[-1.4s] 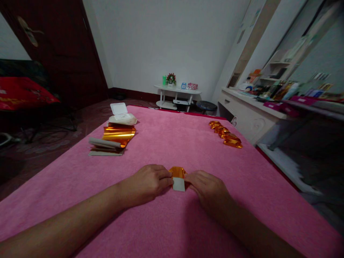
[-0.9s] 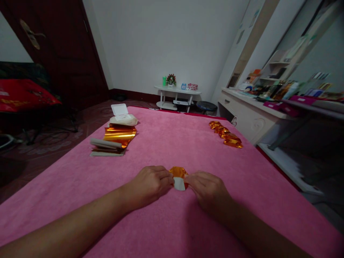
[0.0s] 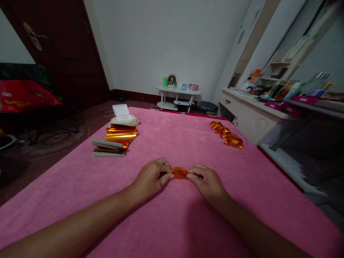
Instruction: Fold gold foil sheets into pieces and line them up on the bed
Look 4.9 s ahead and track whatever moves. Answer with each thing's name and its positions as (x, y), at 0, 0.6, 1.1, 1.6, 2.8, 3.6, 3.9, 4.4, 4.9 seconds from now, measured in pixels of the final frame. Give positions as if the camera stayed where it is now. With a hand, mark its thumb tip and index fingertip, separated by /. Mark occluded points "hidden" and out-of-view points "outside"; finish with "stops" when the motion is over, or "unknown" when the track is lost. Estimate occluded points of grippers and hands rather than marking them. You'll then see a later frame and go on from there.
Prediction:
small folded gold foil piece: (180, 173) (178, 171) (178, 171) (181, 171) (177, 171) (177, 175) (177, 182) (176, 179) (180, 187)
left hand: (173, 174)/(171, 180) (170, 170)/(167, 173) (170, 170)/(167, 172) (172, 170)/(171, 168) (176, 173)/(176, 167) (174, 175)/(171, 176) (178, 182)/(175, 182) (177, 175)/(178, 175) (175, 174)/(174, 174)
right hand: (188, 174)/(188, 180) (187, 172)/(186, 172) (185, 173)/(186, 171) (191, 171)/(190, 168) (187, 174)/(188, 173) (185, 178)/(192, 180) (180, 185)/(179, 182) (181, 180)/(183, 192) (181, 181)/(185, 192)

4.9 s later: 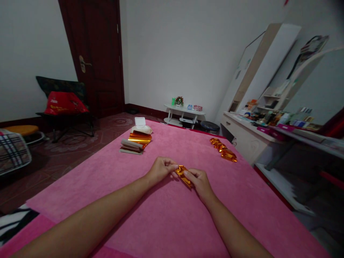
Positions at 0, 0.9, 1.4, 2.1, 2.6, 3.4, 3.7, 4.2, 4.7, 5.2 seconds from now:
small folded gold foil piece: (184, 176) (180, 178) (185, 174) (188, 171) (184, 171) (184, 170) (185, 170) (182, 168) (184, 172) (184, 176)
left hand: (181, 166)/(180, 169) (184, 164)/(182, 171) (187, 167)/(185, 177) (185, 168)/(180, 181) (179, 165)/(178, 170) (179, 166)/(178, 170) (177, 164)/(176, 168) (174, 161)/(173, 168) (181, 169)/(180, 172) (182, 170)/(179, 172)
right hand: (184, 171)/(186, 182) (184, 171)/(185, 181) (190, 167)/(189, 178) (192, 166)/(190, 175) (193, 165)/(193, 159) (193, 169)/(191, 171) (195, 167)/(193, 170) (195, 168)/(191, 170) (192, 170)/(189, 173) (187, 172)/(184, 173)

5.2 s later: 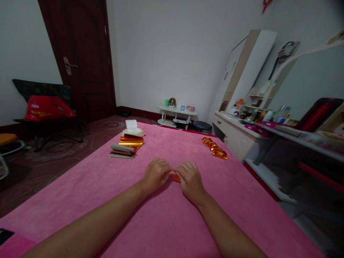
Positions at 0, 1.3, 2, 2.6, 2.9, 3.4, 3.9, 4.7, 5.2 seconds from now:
small folded gold foil piece: (176, 176) (171, 170) (173, 173) (180, 173) (175, 172) (174, 175) (174, 169) stops
left hand: (174, 171)/(172, 173) (175, 166)/(180, 162) (175, 168)/(180, 164) (178, 168)/(183, 165) (175, 172)/(176, 172) (172, 174)/(178, 177) (166, 168)/(167, 164) (168, 168)/(165, 173) (170, 166)/(165, 172)
right hand: (178, 172)/(176, 174) (174, 174)/(172, 173) (175, 171)/(174, 174) (181, 168)/(180, 174) (177, 172)/(179, 175) (176, 173)/(177, 176) (185, 170)/(182, 170) (183, 172)/(183, 175) (181, 171)/(181, 175)

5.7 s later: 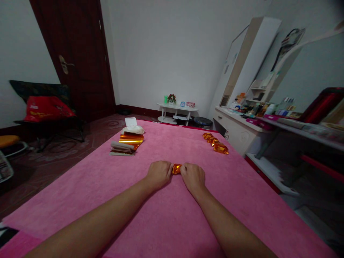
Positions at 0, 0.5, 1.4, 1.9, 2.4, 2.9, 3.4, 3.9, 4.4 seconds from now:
small folded gold foil piece: (177, 169) (177, 168) (174, 166) (177, 167) (173, 168) (178, 163) (180, 162) (224, 154) (227, 154)
left hand: (173, 166)/(169, 171) (174, 166)/(169, 173) (170, 157)/(169, 170) (172, 160)/(169, 171) (171, 159)/(167, 168) (171, 159)/(168, 166) (172, 161)/(173, 165) (175, 168)/(176, 167) (175, 169)/(176, 168)
right hand: (185, 167)/(184, 171) (186, 164)/(186, 170) (184, 165)/(182, 172) (186, 164)/(185, 171) (182, 167)/(182, 174) (187, 163)/(187, 171) (190, 162)/(188, 166) (231, 156)/(231, 156) (237, 158)/(241, 153)

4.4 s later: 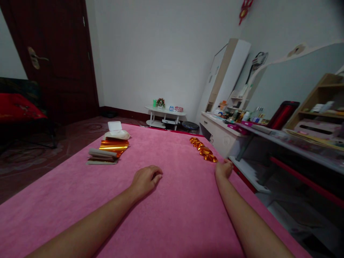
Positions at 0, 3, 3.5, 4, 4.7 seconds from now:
gold foil sheet with grey backing: hidden (118, 148) (122, 152) (154, 153) (170, 178)
left hand: (160, 175)/(162, 174) (116, 156)/(112, 156) (122, 151)/(115, 149) (141, 141)/(140, 145) (162, 190)/(161, 194)
right hand: (219, 162)/(224, 156) (167, 167)/(162, 166) (167, 167)/(162, 167) (169, 154)/(158, 157) (175, 165)/(172, 164)

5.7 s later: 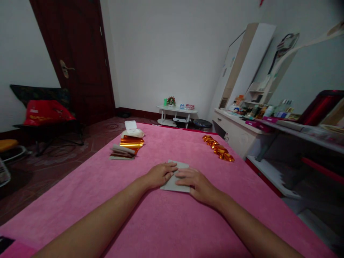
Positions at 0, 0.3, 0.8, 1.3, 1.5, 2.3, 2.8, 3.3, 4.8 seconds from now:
gold foil sheet with grey backing: (175, 177) (177, 181) (177, 177) (177, 178) (177, 178) (179, 176) (180, 173) (179, 172) (180, 170)
left hand: (174, 174)/(181, 168) (164, 179)/(178, 178) (172, 173)/(166, 179) (173, 175)/(166, 175) (177, 180)/(168, 167) (176, 180)/(174, 167) (177, 167)/(178, 169) (176, 166)/(172, 170) (174, 161)/(172, 167)
right hand: (184, 187)/(174, 184) (186, 187)/(179, 189) (182, 171)/(183, 175) (184, 173)/(190, 177) (184, 173)/(190, 176) (186, 171)/(188, 173) (188, 169)/(192, 175) (188, 168)/(190, 173) (191, 166)/(190, 172)

